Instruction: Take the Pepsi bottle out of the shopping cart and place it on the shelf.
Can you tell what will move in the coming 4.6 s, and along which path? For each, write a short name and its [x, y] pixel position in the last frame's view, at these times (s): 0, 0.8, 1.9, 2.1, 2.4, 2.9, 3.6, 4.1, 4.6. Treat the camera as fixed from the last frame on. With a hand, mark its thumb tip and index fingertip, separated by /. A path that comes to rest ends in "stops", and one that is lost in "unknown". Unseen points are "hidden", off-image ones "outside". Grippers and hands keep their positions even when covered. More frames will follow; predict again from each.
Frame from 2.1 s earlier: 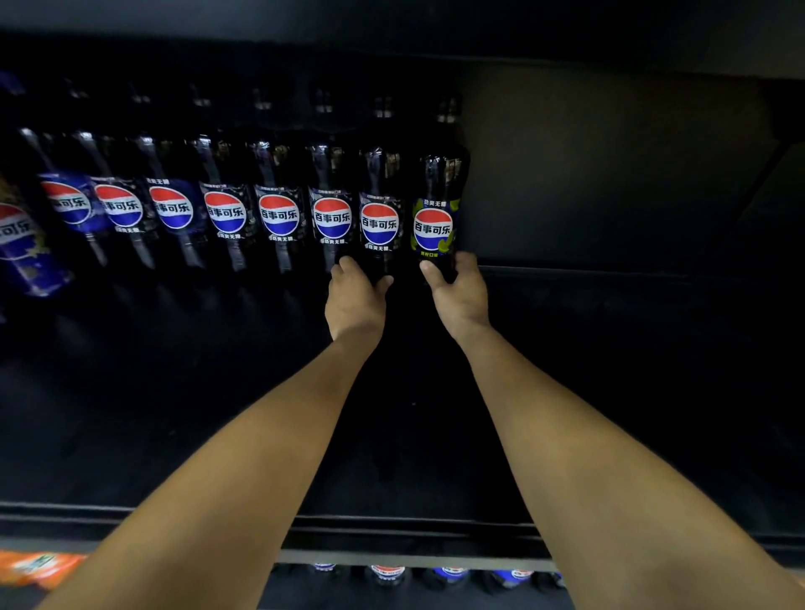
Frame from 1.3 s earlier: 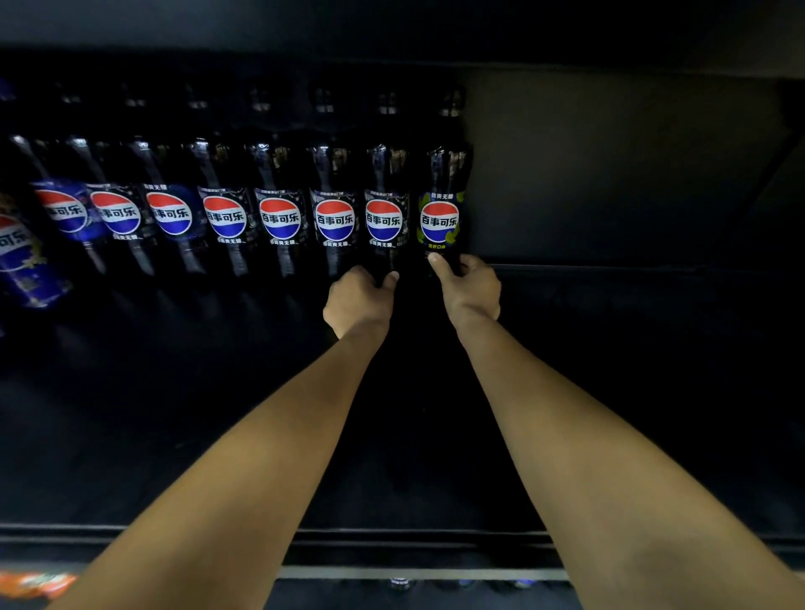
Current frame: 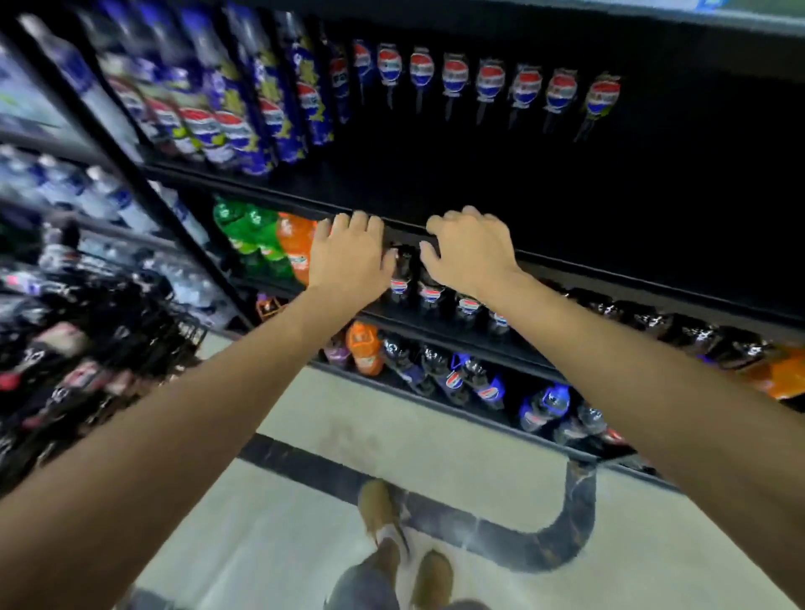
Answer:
raspberry Pepsi bottle with pink-patterned label: hidden outside outside outside outside outside outside [119, 285] [419, 288]
Pepsi bottle with black-and-white patterned label: hidden outside outside outside outside outside outside [180, 278] [478, 294]
left hand: [389, 249]/[370, 224] outside outside outside outside outside outside [92, 307]/[82, 289] [420, 314]/[397, 279]
right hand: [422, 234]/[433, 223] outside outside outside outside outside outside [113, 303]/[162, 289] [439, 304]/[464, 301]

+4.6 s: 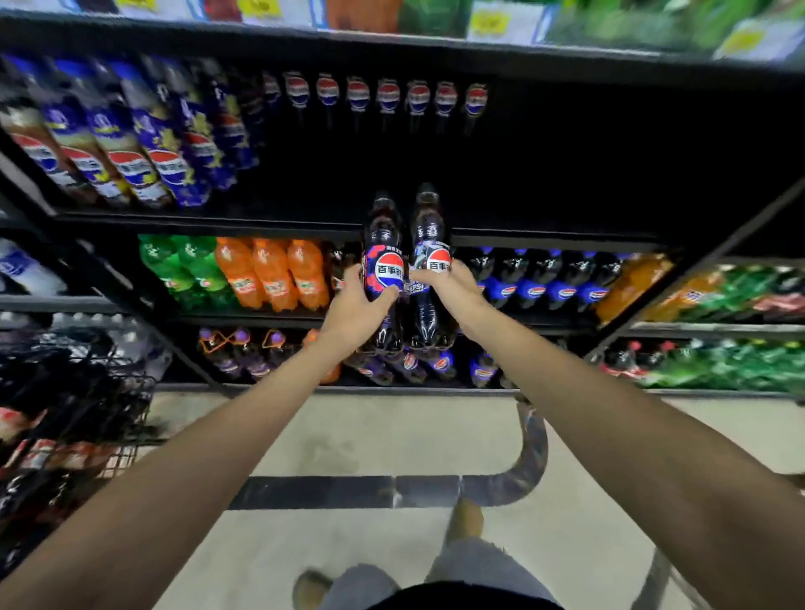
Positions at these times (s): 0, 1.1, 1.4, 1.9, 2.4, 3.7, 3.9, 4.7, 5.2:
raspberry Pepsi bottle with pink-patterned label: [385, 268] [545, 175] [529, 167] [525, 169] [517, 149] [504, 101] [501, 100] [501, 94] [505, 102]
Pepsi bottle with black-and-white patterned label: [430, 262] [586, 174] [569, 165] [564, 172] [553, 150] [536, 104] [533, 102] [533, 95] [531, 103]
left hand: [395, 284]/[366, 264] [551, 202]/[527, 169] [531, 190]/[509, 155] [529, 203]/[501, 170] [518, 189]/[493, 170] [500, 143]/[482, 138] [496, 142]/[478, 144] [491, 136]/[480, 137] [506, 146]/[491, 141]
right hand: [408, 272]/[423, 269] [565, 195]/[583, 171] [550, 184]/[571, 158] [545, 198]/[566, 173] [534, 180]/[551, 172] [521, 145]/[538, 132] [520, 142]/[534, 137] [519, 131]/[534, 131] [519, 150]/[524, 149]

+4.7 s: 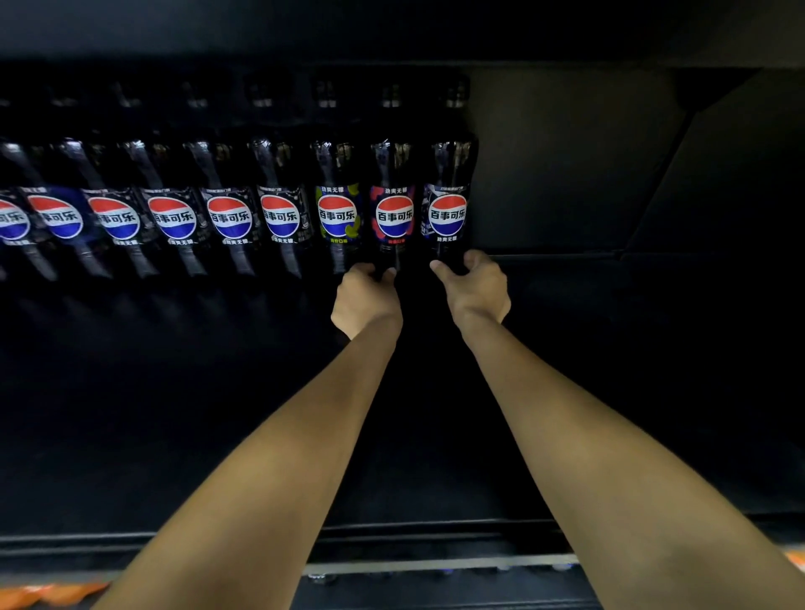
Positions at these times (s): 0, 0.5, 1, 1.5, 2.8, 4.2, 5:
raspberry Pepsi bottle with pink-patterned label: [392, 199] [385, 217] stops
Pepsi bottle with black-and-white patterned label: [448, 197] [439, 216] stops
left hand: [386, 266]/[373, 267] [400, 288]/[376, 278] [246, 473]/[219, 435] unknown
right hand: [435, 255]/[466, 251] [429, 292]/[443, 287] [306, 484]/[336, 437] unknown

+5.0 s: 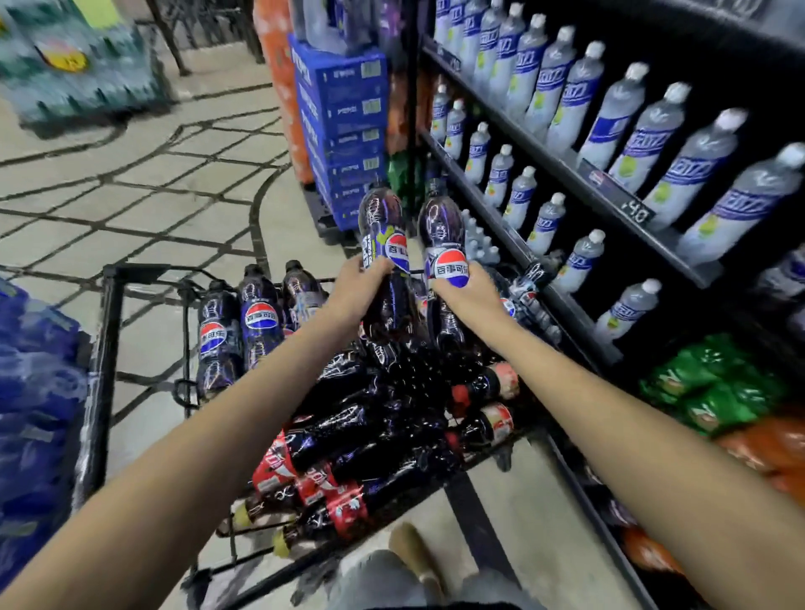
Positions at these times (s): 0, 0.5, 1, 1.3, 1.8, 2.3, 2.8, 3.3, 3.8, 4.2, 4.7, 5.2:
lime Pepsi bottle with green-patterned label: [385, 254] [706, 455] outside hidden hidden hidden hidden hidden hidden hidden hidden hidden
black-label Pepsi bottle: [447, 260] [795, 490] outside hidden hidden hidden hidden hidden hidden hidden hidden hidden
left hand: [388, 266]/[393, 272] [714, 462]/[700, 457] outside unknown
right hand: [429, 283]/[442, 272] [733, 478]/[746, 463] outside unknown

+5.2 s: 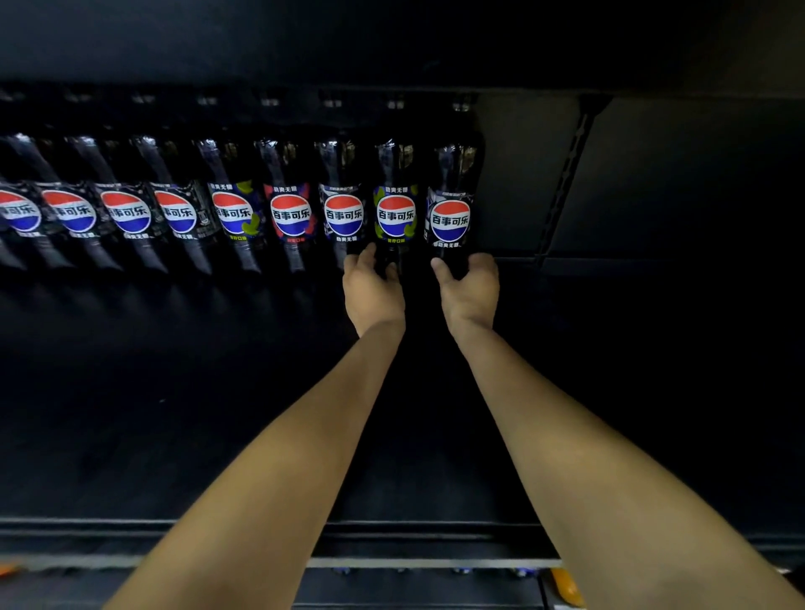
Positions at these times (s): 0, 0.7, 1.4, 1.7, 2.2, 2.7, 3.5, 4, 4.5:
black-label Pepsi bottle: [452, 205] [452, 202] [440, 217] [440, 217] hidden hidden hidden hidden hidden
left hand: [387, 261]/[365, 241] [391, 264]/[370, 254] [304, 393]/[279, 359] outside/[35, 552] unknown
right hand: [437, 257]/[468, 255] [443, 255]/[473, 258] [340, 399]/[361, 369] [178, 587]/[221, 519] outside unknown

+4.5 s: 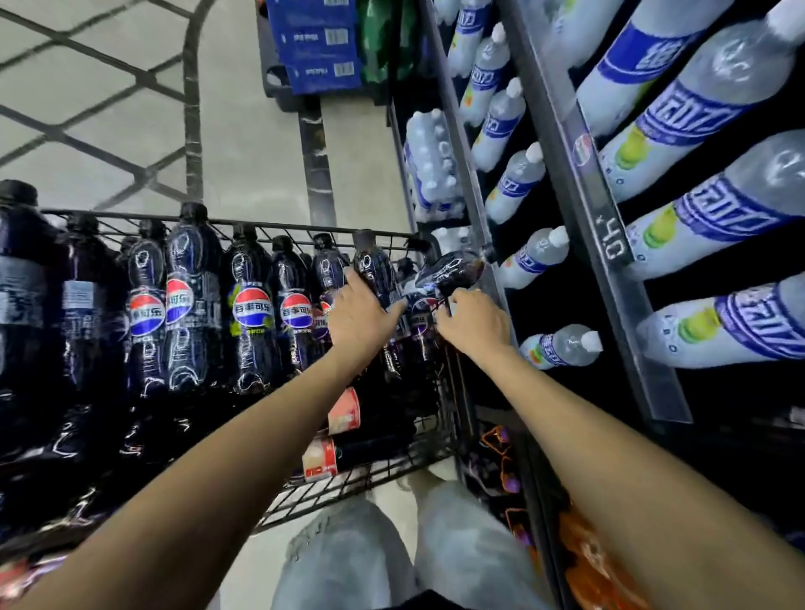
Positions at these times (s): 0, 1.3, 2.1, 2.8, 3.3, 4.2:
black-label Pepsi bottle: [381, 299] [378, 309] [389, 399] outside outside outside
Pepsi bottle with black-and-white patterned label: [436, 284] [437, 275] [447, 419] outside outside outside
left hand: [405, 298]/[344, 268] [396, 300]/[359, 260] [419, 393]/[394, 341] outside outside unknown
right hand: [441, 301]/[454, 309] [423, 264]/[450, 251] [445, 380]/[478, 369] outside outside unknown

